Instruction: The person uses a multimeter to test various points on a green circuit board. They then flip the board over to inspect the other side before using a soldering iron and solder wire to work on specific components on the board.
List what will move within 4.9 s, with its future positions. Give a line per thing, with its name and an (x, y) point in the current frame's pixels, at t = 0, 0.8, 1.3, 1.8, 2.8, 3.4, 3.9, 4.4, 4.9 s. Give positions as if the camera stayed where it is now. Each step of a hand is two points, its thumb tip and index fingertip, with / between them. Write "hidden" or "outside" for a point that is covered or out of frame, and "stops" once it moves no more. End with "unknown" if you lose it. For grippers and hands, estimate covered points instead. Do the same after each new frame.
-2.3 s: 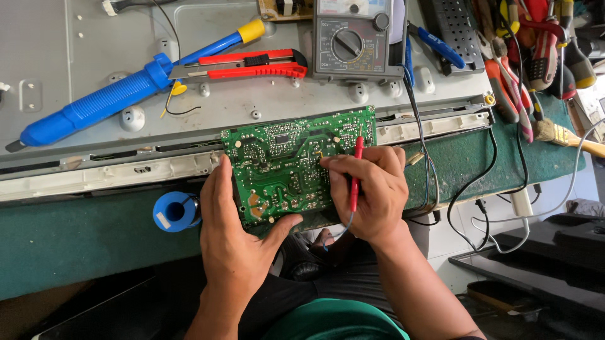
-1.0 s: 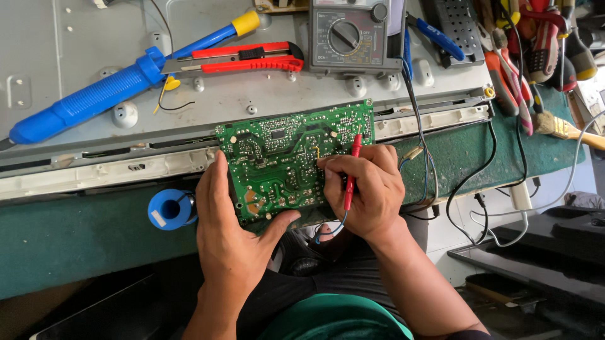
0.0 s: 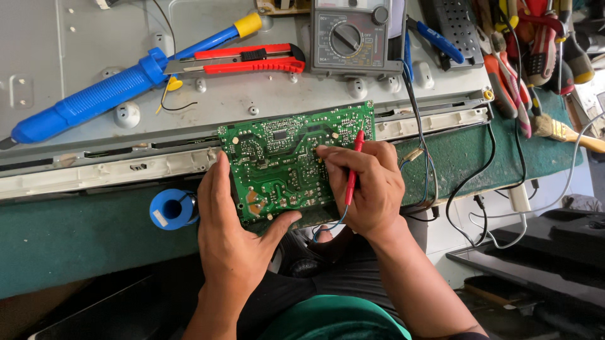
red test probe with blue wire: (354, 168) (356, 176) (364, 176) (350, 169) (383, 177) (361, 177) (364, 175) (361, 170) (355, 174)
right hand: (331, 158)/(334, 155) (333, 164)/(335, 164) (337, 163)/(340, 163) (329, 156)/(330, 154) (375, 174)/(361, 158) (350, 166)/(343, 168) (349, 168)/(342, 168) (344, 163)/(341, 161) (338, 166)/(335, 166)

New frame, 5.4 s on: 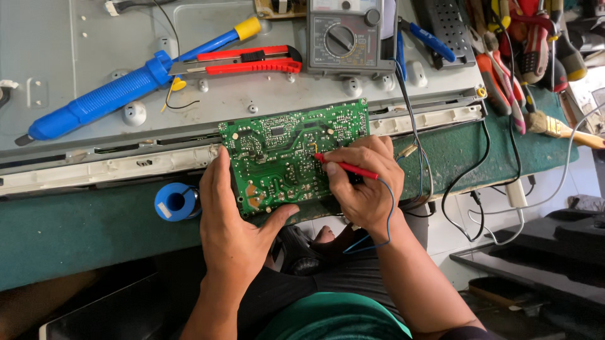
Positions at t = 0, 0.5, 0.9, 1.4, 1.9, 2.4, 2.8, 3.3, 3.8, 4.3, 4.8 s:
green circuit board with tan component side: (298, 158) (297, 157) (296, 157) (297, 158) (311, 170) (312, 173) (321, 221) (308, 225) (329, 197) outside outside
red test probe with blue wire: (347, 166) (350, 165) (349, 166) (393, 156) (418, 165) (417, 172) (420, 220) (402, 244) (462, 209) outside (414, 15)
left hand: (295, 205)/(220, 151) (293, 205)/(220, 151) (294, 205)/(219, 152) (293, 205)/(220, 153) (288, 213)/(219, 169) (267, 223)/(219, 182) (241, 267)/(232, 241) (257, 293)/(241, 253) (238, 309)/(203, 258) outside (194, 7)/outside
right hand: (330, 159)/(329, 158) (333, 158)/(331, 158) (333, 160)/(331, 159) (381, 148)/(379, 142) (395, 155)/(402, 144) (391, 168)/(401, 156) (407, 244)/(404, 215) (377, 254)/(394, 242) (417, 221)/(454, 205) (461, 8)/outside (372, 40)/outside

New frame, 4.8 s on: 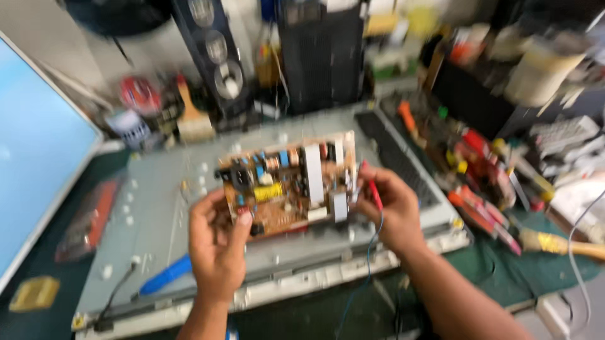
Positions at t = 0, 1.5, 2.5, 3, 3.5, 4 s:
green circuit board with tan component side: (288, 185) (291, 182) (293, 189) (297, 193) (303, 196) (311, 212)
red test probe with blue wire: (372, 188) (377, 183) (376, 182) (375, 181) (374, 184) (383, 170)
left hand: (243, 217)/(223, 193) (248, 212)/(225, 193) (268, 229)/(237, 207) (277, 234)/(245, 211) (289, 241)/(253, 220) (260, 216)/(244, 212)
right hand: (351, 205)/(360, 175) (361, 197)/(360, 168) (361, 193)/(359, 168) (362, 192)/(359, 168) (361, 195)/(359, 170) (358, 211)/(373, 185)

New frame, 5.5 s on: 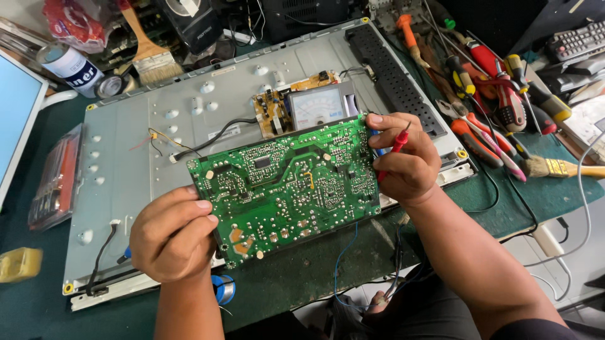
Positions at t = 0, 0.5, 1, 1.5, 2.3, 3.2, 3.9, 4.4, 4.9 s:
green circuit board with tan component side: (288, 189) (287, 190) (291, 192) (291, 194) (291, 192) (293, 191) (292, 192) (291, 192) (306, 216)
red test probe with blue wire: (393, 154) (395, 156) (398, 156) (400, 158) (400, 156) (397, 151) (399, 154) (399, 156) (434, 160)
left hand: (198, 210)/(213, 217) (198, 210)/(214, 222) (206, 215)/(214, 225) (203, 216)/(214, 229) (205, 214)/(215, 228) (215, 216)/(220, 228) (209, 215)/(220, 228) (205, 217)/(219, 226) (184, 230)/(178, 244)
right hand: (387, 150)/(382, 163) (387, 150)/(382, 166) (385, 155)/(384, 168) (387, 156)/(386, 170) (388, 155)/(384, 168) (385, 148)/(383, 163) (389, 151)/(384, 165) (394, 155)/(384, 166) (398, 213)/(419, 184)

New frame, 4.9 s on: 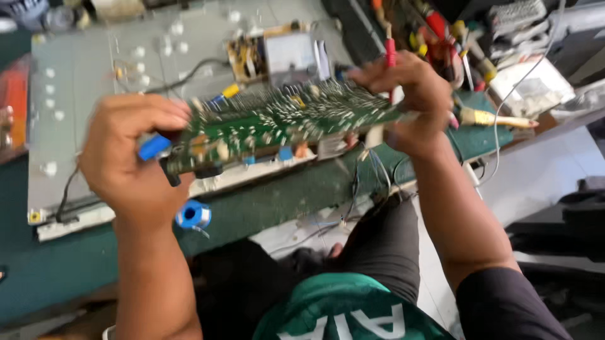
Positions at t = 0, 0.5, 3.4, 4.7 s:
green circuit board with tan component side: (284, 127) (299, 218) (302, 173) (302, 173)
red test probe with blue wire: (390, 66) (361, 183) hidden hidden
blue spool of solder wire: (193, 215) (193, 215) (270, 214) (308, 271)
orange-handled soldering iron: hidden hidden (527, 198) (388, 230)
left hand: (180, 113)/(177, 121) (236, 233)/(242, 235) (277, 224)/(268, 201) (335, 263)/(312, 247)
right hand: (360, 114)/(377, 89) (355, 184)/(353, 192) (536, 235)/(542, 220) (367, 259)/(384, 251)

